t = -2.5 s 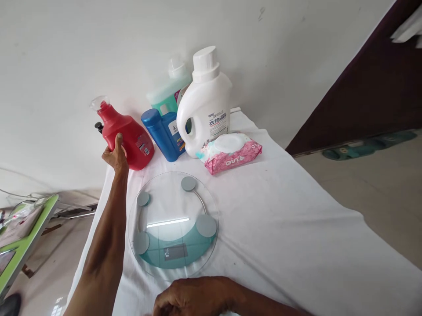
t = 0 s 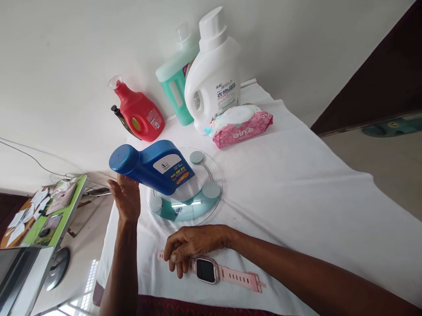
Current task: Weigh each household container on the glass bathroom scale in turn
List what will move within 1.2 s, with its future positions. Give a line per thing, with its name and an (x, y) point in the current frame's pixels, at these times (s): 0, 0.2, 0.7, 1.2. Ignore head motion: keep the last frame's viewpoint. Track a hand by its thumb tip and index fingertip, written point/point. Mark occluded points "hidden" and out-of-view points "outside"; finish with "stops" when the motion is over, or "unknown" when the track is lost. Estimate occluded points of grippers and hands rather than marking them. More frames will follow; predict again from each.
left hand: (115, 176)/(138, 170) (124, 183)/(138, 187) (130, 185)/(143, 190) (126, 187)/(137, 183)

